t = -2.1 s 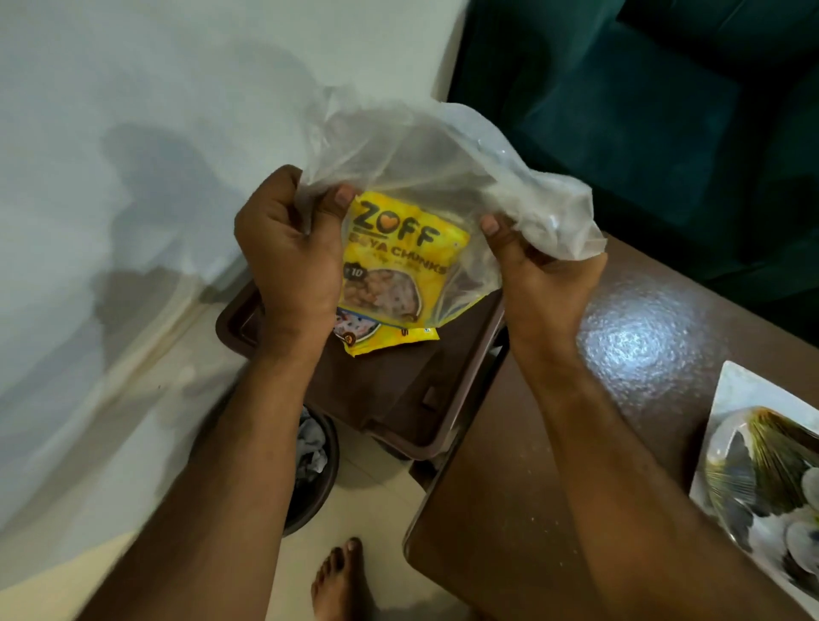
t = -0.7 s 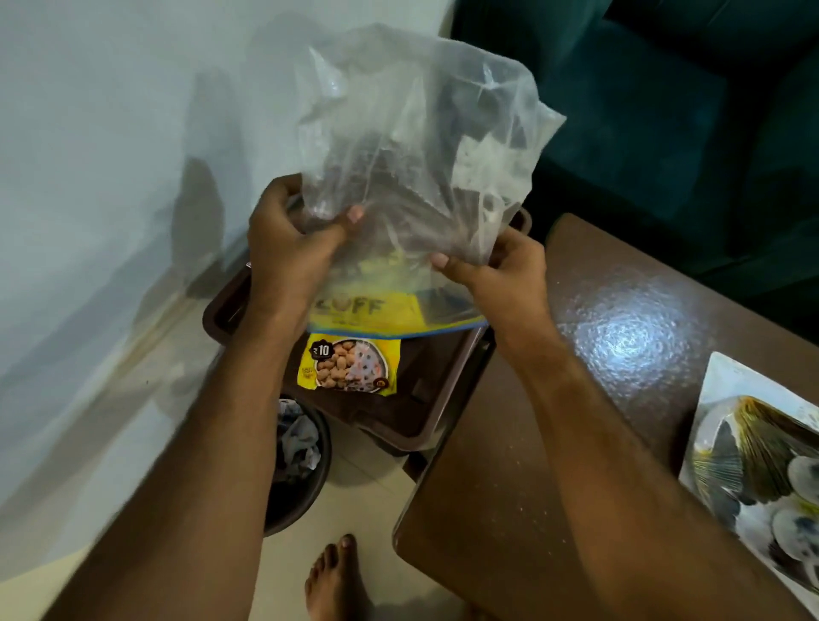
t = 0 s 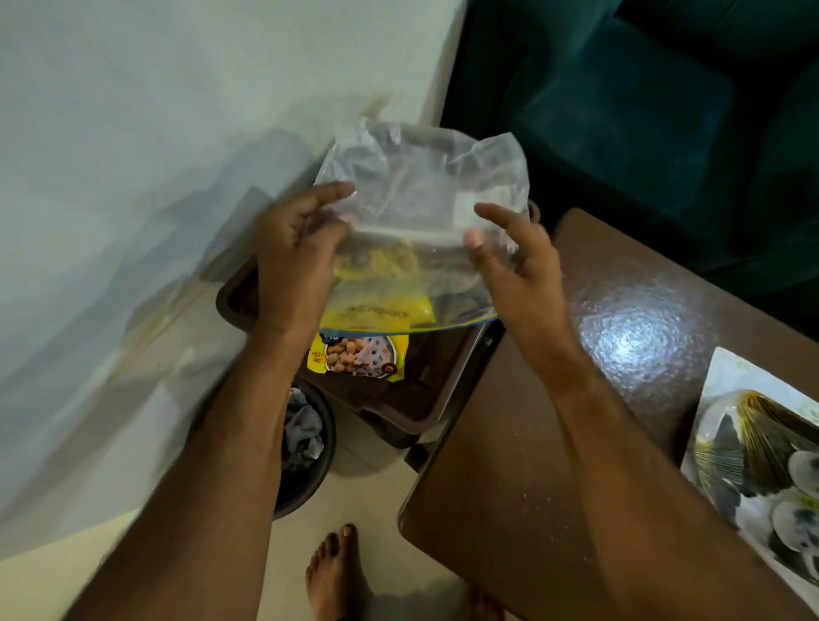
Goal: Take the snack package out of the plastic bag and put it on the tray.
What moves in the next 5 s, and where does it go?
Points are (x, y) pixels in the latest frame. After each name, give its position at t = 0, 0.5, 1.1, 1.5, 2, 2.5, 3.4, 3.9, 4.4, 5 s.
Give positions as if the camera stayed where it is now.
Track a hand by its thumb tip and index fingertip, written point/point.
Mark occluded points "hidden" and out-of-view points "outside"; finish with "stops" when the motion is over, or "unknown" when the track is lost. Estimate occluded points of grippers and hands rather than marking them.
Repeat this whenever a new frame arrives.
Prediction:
clear plastic zip bag: (416, 224) (410, 272) (341, 306) (301, 312) (226, 383) (284, 433) (295, 450) stops
yellow Zoff soya chunks packet: (365, 330) (365, 330) (365, 330) (365, 330) (365, 330) (365, 330) (365, 330) (360, 320) (363, 332) (440, 308)
yellow Zoff soya chunks packet: (381, 269) (381, 269) (381, 269) (381, 269) (381, 269) (381, 269) (381, 269) (381, 269) (381, 269) (371, 289)
left hand: (344, 226)/(353, 195) (369, 296)/(343, 288) (327, 304)/(328, 298) (248, 336)/(249, 296) (170, 395)/(167, 413) (238, 457)/(244, 446) (231, 435)/(228, 401) (315, 341)/(299, 302) (341, 315)/(342, 312) (376, 267)/(355, 248)
right hand: (463, 243)/(480, 214) (465, 303)/(481, 308) (313, 356)/(306, 335) (268, 348)/(274, 307) (172, 438)/(168, 400) (266, 451)/(265, 432) (270, 445)/(249, 414) (375, 348)/(373, 321) (354, 344)/(394, 310) (415, 300)/(422, 296)

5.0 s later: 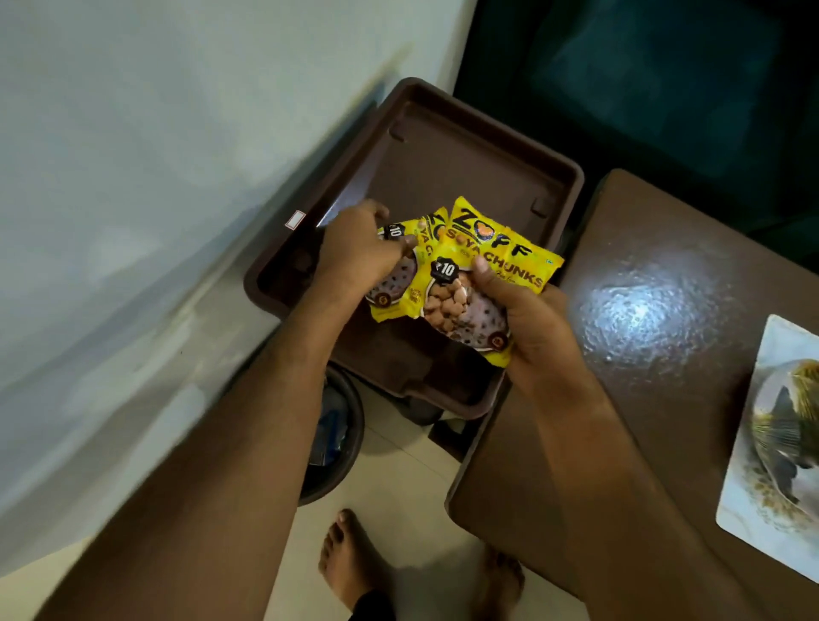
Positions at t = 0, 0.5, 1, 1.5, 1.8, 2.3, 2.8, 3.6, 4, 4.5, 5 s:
yellow Zoff soya chunks packet: (484, 282) (502, 282) (513, 293) (586, 327) (700, 376) outside outside outside outside outside outside
yellow Zoff soya chunks packet: (407, 264) (410, 270) (391, 261) (470, 306) (592, 339) (750, 402) outside (807, 428) (795, 428) (790, 430) (806, 434)
left hand: (414, 239)/(388, 219) (424, 257)/(404, 259) (421, 262)/(402, 256) (497, 275)/(482, 273) (617, 285)/(608, 307) (817, 359)/(766, 367) outside outside outside/(802, 374) outside/(787, 366) outside
right hand: (466, 274)/(469, 269) (489, 280)/(494, 267) (505, 305)/(507, 285) (619, 323)/(608, 311) (752, 369)/(751, 368) outside outside outside outside outside outside

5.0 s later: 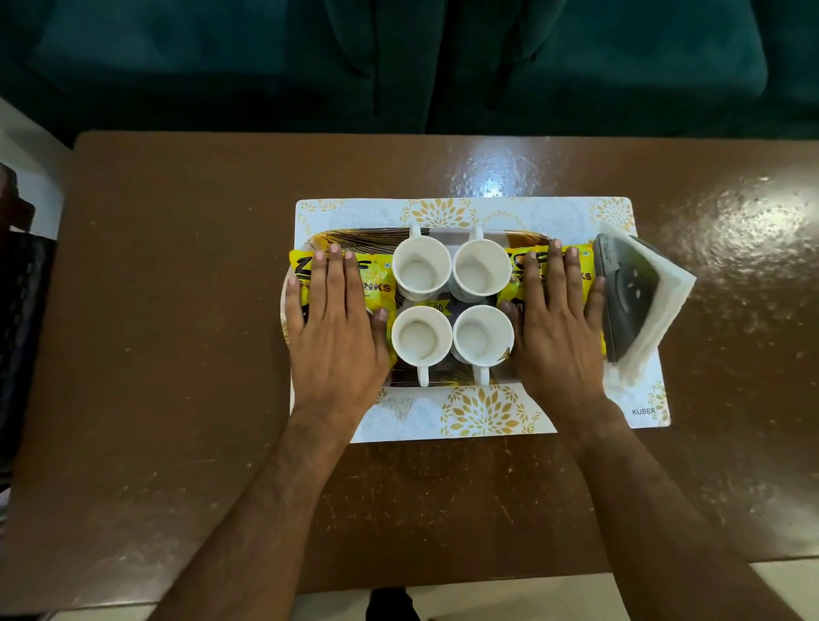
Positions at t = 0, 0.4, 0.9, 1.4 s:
left hand: (374, 304)/(340, 254) (377, 304)/(341, 250) (314, 347)/(271, 324) (321, 360)/(283, 322)
right hand: (514, 297)/(540, 254) (515, 297)/(539, 252) (558, 350)/(620, 327) (550, 360)/(599, 338)

